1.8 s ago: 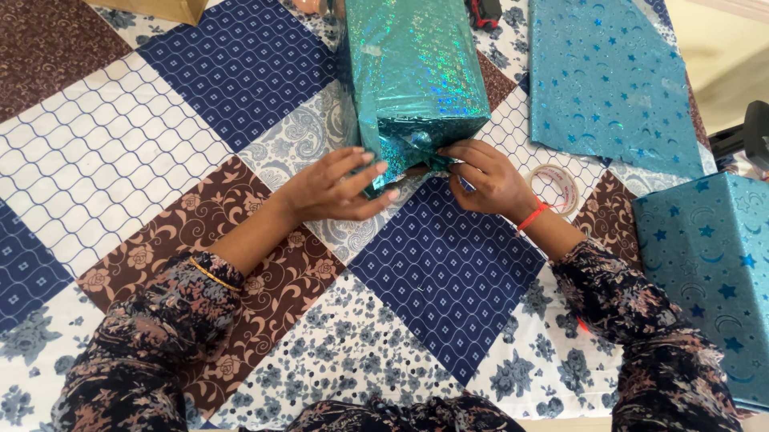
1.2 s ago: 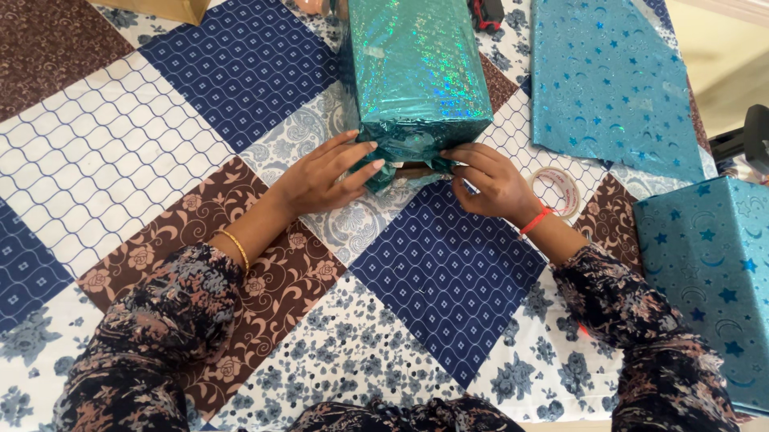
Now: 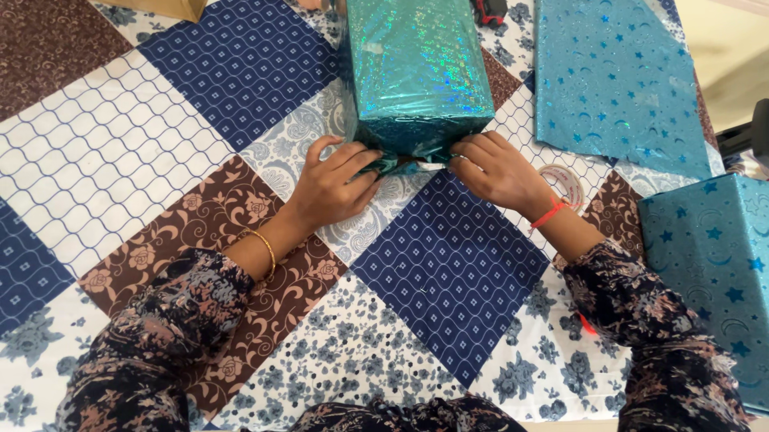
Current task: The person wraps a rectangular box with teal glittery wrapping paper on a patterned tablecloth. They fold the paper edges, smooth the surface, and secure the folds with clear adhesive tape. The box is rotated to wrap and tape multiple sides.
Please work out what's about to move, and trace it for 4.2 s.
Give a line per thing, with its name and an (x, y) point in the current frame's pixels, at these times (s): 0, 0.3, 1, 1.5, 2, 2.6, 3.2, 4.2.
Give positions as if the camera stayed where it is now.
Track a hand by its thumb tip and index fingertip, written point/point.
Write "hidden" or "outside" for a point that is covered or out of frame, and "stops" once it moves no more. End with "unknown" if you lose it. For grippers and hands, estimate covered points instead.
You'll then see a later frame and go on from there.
left hand: (378, 181)/(372, 177) (376, 175)/(376, 168) (379, 173)/(369, 149) (380, 170)/(366, 152) (379, 169)/(369, 154) (376, 167)/(365, 147) (369, 157)/(356, 137) (375, 146)/(363, 132)
right hand: (455, 171)/(456, 163) (454, 158)/(467, 150) (455, 147)/(475, 143) (458, 144)/(498, 135) (459, 143)/(490, 136) (460, 142)/(491, 134) (463, 140)/(490, 134) (609, 139)/(607, 155)

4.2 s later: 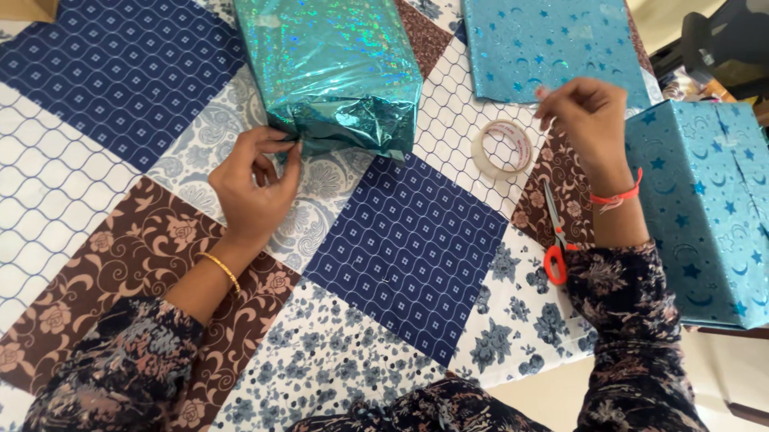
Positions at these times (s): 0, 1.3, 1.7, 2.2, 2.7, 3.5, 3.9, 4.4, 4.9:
box wrapped in teal glittery paper: (334, 70) (327, 80) (323, 77) (303, 59) (300, 51) (299, 43) (296, 42) stops
small piece of clear tape: hidden (483, 170) (395, 200) (305, 155) (302, 145) hidden hidden hidden hidden
left hand: (297, 144)/(279, 132) (293, 153)/(271, 142) (291, 157)/(271, 142) (286, 156)/(267, 141) (287, 155)/(270, 142) (288, 154)/(271, 140) (283, 156)/(273, 143) (294, 159)/(282, 152) (298, 163)/(298, 142)
right hand: (544, 92)/(545, 109) (488, 172)/(491, 160) (405, 190)/(422, 188) (316, 166)/(322, 170) (327, 158)/(313, 152) (329, 153)/(313, 144) (329, 151)/(313, 140) (337, 170)/(324, 163) (330, 156)/(323, 152)

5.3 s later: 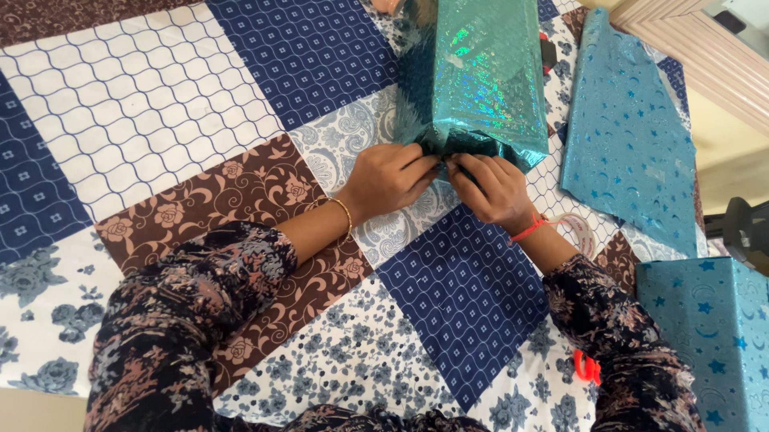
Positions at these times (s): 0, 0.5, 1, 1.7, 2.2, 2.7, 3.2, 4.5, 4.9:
left hand: (433, 176)/(433, 162) (434, 180)/(427, 164) (428, 172)/(419, 167) (425, 178)/(417, 170) (428, 177)/(416, 170) (430, 175)/(413, 171) (431, 175)/(414, 171) (429, 176)/(430, 156) (420, 168)/(424, 158)
right hand: (452, 171)/(457, 170) (458, 184)/(455, 172) (457, 182)/(458, 179) (454, 199)/(461, 198) (460, 197)/(475, 180) (449, 170)/(478, 178) (449, 177)/(476, 180) (453, 165)/(483, 183) (449, 165)/(478, 182)

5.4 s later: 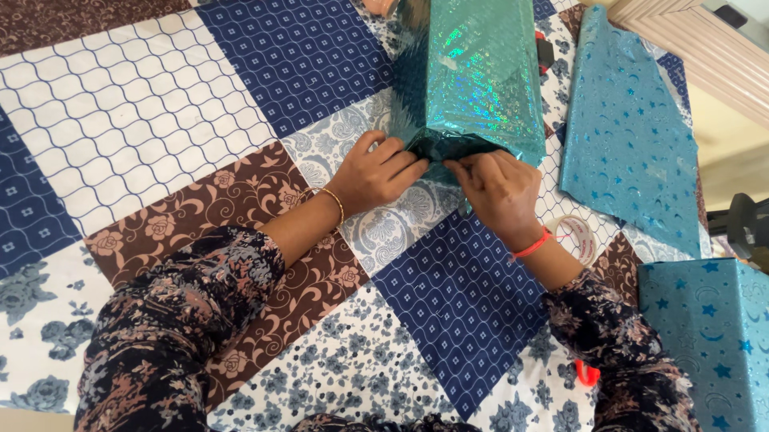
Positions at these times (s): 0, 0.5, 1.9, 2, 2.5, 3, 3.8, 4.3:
box wrapped in teal glittery paper: (470, 84) (472, 84) (485, 80) (485, 80) (496, 80) stops
left hand: (414, 168)/(422, 161) (414, 167)/(420, 157) (424, 222)/(400, 207) (427, 224)/(404, 209) (479, 233)/(479, 196) (466, 209)/(496, 185) (481, 199)/(517, 176) (499, 187)/(533, 170)
right hand: (449, 165)/(470, 173) (469, 161)/(513, 178) (606, 257)/(627, 292) (618, 265)/(637, 299) (515, 257)/(522, 242) (479, 223)/(490, 191) (493, 199)/(504, 198) (495, 211)/(505, 211)

